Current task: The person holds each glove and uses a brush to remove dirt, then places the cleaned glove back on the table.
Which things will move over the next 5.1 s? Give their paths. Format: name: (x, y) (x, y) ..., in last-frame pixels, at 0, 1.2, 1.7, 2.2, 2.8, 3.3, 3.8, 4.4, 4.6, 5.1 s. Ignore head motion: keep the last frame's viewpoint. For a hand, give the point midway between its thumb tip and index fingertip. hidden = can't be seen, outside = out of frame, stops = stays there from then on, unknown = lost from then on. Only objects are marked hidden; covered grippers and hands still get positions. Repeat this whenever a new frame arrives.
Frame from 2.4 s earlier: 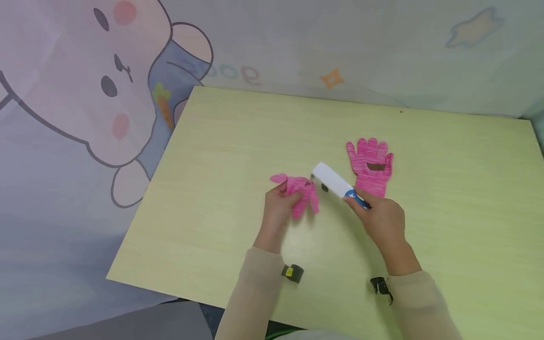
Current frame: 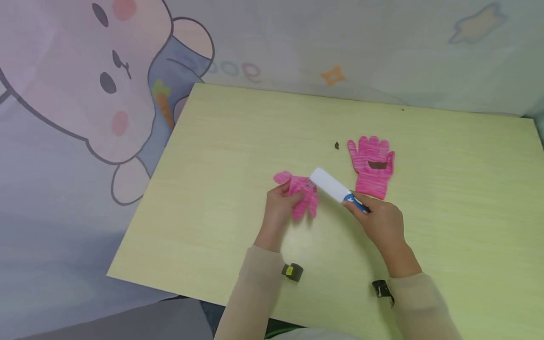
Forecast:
white brush with blue handle: (339, 191) (338, 184) (353, 181) (350, 184) (349, 184) (338, 190) (351, 188) (348, 194) (342, 195) (346, 193)
right hand: (338, 199) (341, 192) (351, 191) (349, 193) (347, 195) (341, 199) (351, 198) (348, 202) stops

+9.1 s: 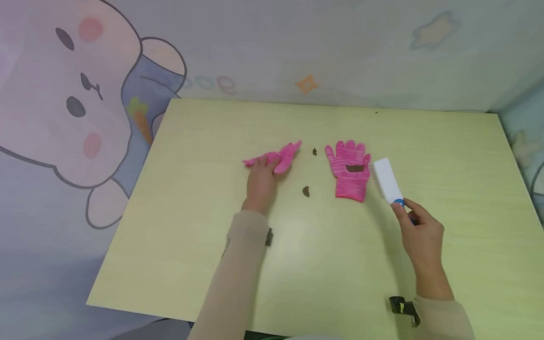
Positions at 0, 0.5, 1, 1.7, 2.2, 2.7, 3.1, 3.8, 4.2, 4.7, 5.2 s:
pink knit glove with brown patch: (350, 170) (350, 170) (350, 170) (350, 170) (352, 174) (347, 168) (340, 189) (333, 197) (328, 195) (324, 195) (318, 197)
white brush with blue handle: hidden (404, 192) (419, 195) (413, 179) (411, 179) (404, 178) (380, 177) (389, 179) (368, 179) (344, 198) (355, 192)

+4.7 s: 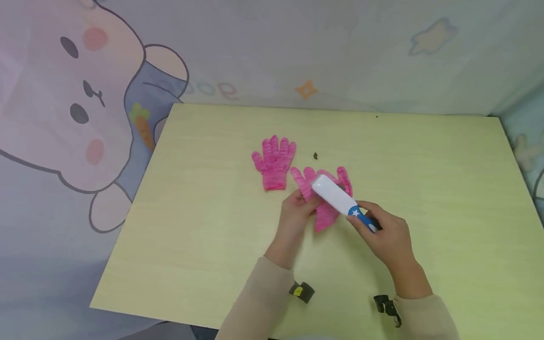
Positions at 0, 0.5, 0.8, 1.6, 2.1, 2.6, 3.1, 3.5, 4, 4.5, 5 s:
pink knit glove with brown patch: (325, 198) (318, 201) (321, 204) (315, 203) (317, 204) (316, 206) (315, 206) (317, 208) (308, 201) (317, 214) (314, 217)
white brush with blue handle: (344, 202) (356, 196) (345, 202) (352, 196) (337, 204) (353, 195) (340, 198) (342, 197) (359, 192) (344, 194) (340, 210)
left hand: (315, 190) (309, 190) (309, 189) (304, 188) (310, 194) (308, 193) (308, 196) (308, 196) (302, 193) (315, 199) (316, 204)

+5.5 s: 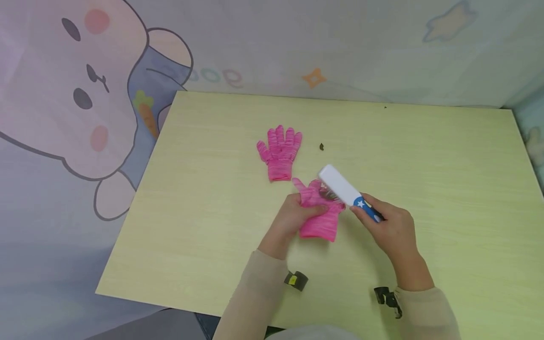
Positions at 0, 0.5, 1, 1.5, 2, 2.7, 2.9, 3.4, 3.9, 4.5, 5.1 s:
pink knit glove with brown patch: (320, 209) (322, 209) (321, 212) (321, 213) (318, 211) (317, 210) (316, 210) (316, 207) (316, 199) (315, 199) (314, 192)
white brush with blue handle: (349, 194) (339, 192) (343, 189) (340, 195) (336, 206) (353, 191) (335, 203) (347, 190) (341, 192) (351, 187) (352, 185)
left hand: (320, 203) (320, 201) (320, 202) (320, 202) (316, 199) (314, 204) (316, 200) (312, 204) (314, 198) (310, 195) (307, 191)
right hand: (350, 202) (343, 200) (342, 198) (342, 201) (340, 208) (349, 197) (342, 205) (347, 194) (342, 197) (349, 195) (351, 193)

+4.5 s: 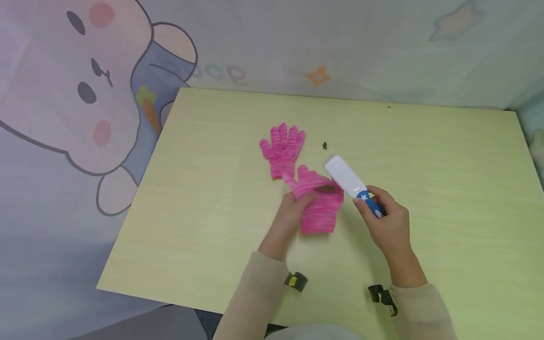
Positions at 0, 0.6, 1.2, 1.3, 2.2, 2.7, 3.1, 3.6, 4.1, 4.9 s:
white brush with blue handle: (354, 186) (356, 184) (353, 183) (357, 182) (343, 198) (351, 192) (367, 185) (350, 193) (346, 199) (364, 191)

